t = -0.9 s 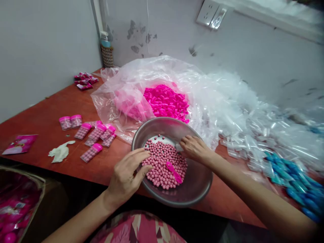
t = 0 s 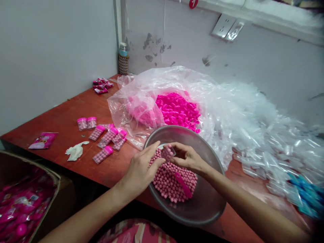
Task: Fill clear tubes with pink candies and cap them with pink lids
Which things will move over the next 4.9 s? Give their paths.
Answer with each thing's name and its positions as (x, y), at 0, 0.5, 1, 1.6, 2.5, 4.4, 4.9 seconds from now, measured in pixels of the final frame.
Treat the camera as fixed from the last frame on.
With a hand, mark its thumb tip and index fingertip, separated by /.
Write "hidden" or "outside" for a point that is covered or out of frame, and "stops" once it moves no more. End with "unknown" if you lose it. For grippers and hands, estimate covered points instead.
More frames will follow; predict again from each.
clear plastic tube: (168, 153) (181, 160) (173, 154) (181, 164) (181, 168) hidden hidden
pink flip lid: (183, 184) (183, 184) (184, 183) (195, 164) (190, 165) hidden hidden
left hand: (164, 160)/(165, 143) (187, 168)/(191, 167) (185, 158)/(183, 153) (188, 168)/(193, 166) (185, 166)/(191, 164) unknown
right hand: (169, 158)/(165, 149) (193, 168)/(187, 158) (184, 180)/(186, 171) (200, 170)/(193, 158) (199, 175)/(190, 158) (261, 170)/(257, 170) (248, 171)/(253, 170)

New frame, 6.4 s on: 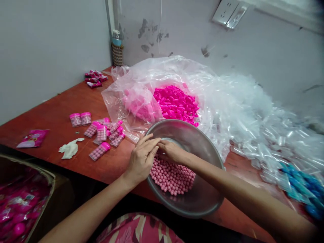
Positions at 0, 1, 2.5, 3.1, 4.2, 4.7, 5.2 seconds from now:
clear plastic tube: hidden (187, 155) (184, 159) hidden (185, 164) (145, 145) (119, 132)
pink flip lid: hidden hidden (187, 156) (184, 162) (191, 163) (149, 138) (122, 123)
left hand: (157, 147)/(162, 139) (191, 157)/(192, 149) (188, 159)/(194, 154) (189, 167)/(184, 174) (191, 165)/(200, 159) unknown
right hand: (160, 153)/(155, 149) (207, 134)/(201, 133) (197, 162)/(189, 160) (195, 169)/(189, 170) (200, 164)/(189, 158) (244, 161)/(233, 159) (229, 173)/(230, 174)

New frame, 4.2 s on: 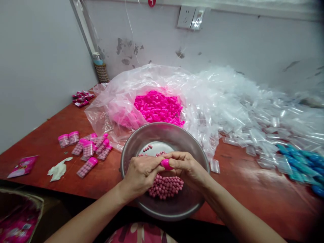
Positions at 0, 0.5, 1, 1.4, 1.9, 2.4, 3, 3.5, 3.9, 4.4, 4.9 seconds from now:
clear plastic tube: (161, 166) (126, 153) (103, 145) (100, 148) (96, 152) stops
pink flip lid: (166, 164) (129, 146) (106, 136) (104, 140) (100, 145) stops
clear plastic tube: (215, 165) (215, 165) (221, 164) (197, 151) (165, 155) (141, 152) (153, 153) (153, 154) (153, 154) (160, 152) (169, 160)
pink flip lid: hidden hidden hidden hidden hidden hidden hidden hidden (182, 120) (191, 129) (185, 158)
right hand: (168, 163)/(160, 159) (217, 153)/(210, 152) (221, 167)/(223, 168) (204, 151)/(200, 147) (168, 152)/(163, 154) (141, 157)/(141, 157) (164, 149)/(162, 145) (186, 118)/(184, 119) (180, 123)/(181, 124) (187, 132)/(185, 128) (183, 164)/(180, 155)

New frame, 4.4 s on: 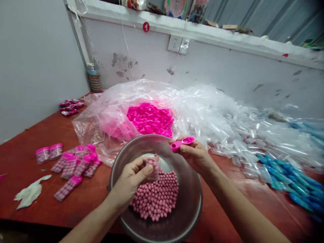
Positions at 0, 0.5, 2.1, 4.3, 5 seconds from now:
clear plastic tube: (152, 168) (160, 174) (162, 183) hidden (95, 151)
pink flip lid: (182, 143) (173, 169) (169, 177) hidden (104, 153)
clear plastic tube: hidden hidden hidden (231, 158) (154, 157)
left hand: (154, 165)/(158, 160) (166, 171)/(166, 169) (165, 182)/(171, 181) (125, 169)/(125, 158) (135, 168)/(134, 154)
right hand: (179, 146)/(176, 142) (176, 180)/(172, 170) (179, 176)/(171, 170) (233, 155)/(235, 154) (152, 155)/(149, 149)

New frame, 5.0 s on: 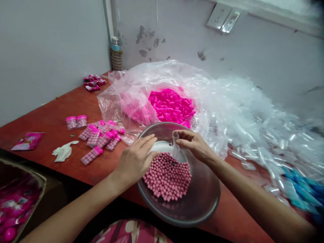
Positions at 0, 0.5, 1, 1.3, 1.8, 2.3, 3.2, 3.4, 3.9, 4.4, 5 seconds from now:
clear plastic tube: (176, 145) (174, 149) (159, 154) (149, 158) (170, 150) (173, 157) (165, 152) (164, 153) (165, 146) (170, 153) (168, 161)
pink flip lid: hidden hidden hidden hidden hidden hidden hidden (188, 111) (181, 137) (177, 157) (170, 156)
left hand: (158, 151)/(158, 138) (166, 139)/(168, 135) (162, 135)/(165, 127) (152, 137)/(154, 128) (172, 156)/(177, 144) (176, 160)/(179, 158) (174, 150)/(173, 146) (174, 148)/(174, 146) (173, 142)/(172, 138) (176, 154)/(180, 152) (175, 160)/(181, 157)
right hand: (175, 142)/(171, 136) (180, 152)/(176, 146) (158, 155)/(156, 155) (147, 163)/(143, 157) (175, 160)/(172, 144) (183, 165)/(181, 156) (194, 117)/(192, 118) (191, 114)/(187, 113) (182, 136)/(182, 131) (182, 150)/(179, 146) (182, 163)/(176, 160)

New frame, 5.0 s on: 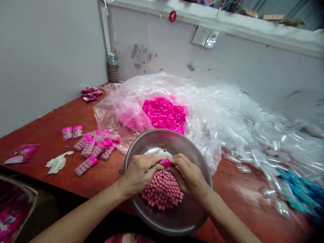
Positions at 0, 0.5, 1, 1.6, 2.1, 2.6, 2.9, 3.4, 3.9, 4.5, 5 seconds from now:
clear plastic tube: (161, 167) (163, 162) (167, 166) hidden hidden hidden (111, 150) stops
pink flip lid: (166, 163) (169, 161) (171, 164) (146, 156) (137, 150) (126, 144) (121, 141) stops
clear plastic tube: hidden hidden hidden hidden hidden (276, 203) (258, 166) (171, 157) (169, 158) (164, 160) (166, 161)
left hand: (165, 165)/(172, 162) (166, 160)/(173, 154) (169, 164)/(175, 157) unknown
right hand: (172, 168)/(166, 165) (173, 164)/(169, 155) (179, 156)/(171, 154) (169, 152)/(165, 151) (264, 176)/(267, 180) (266, 186)/(273, 188) (251, 167)/(251, 157) (174, 159)/(172, 159) (145, 168)/(141, 164) (166, 167)/(165, 155) (180, 166)/(179, 164)

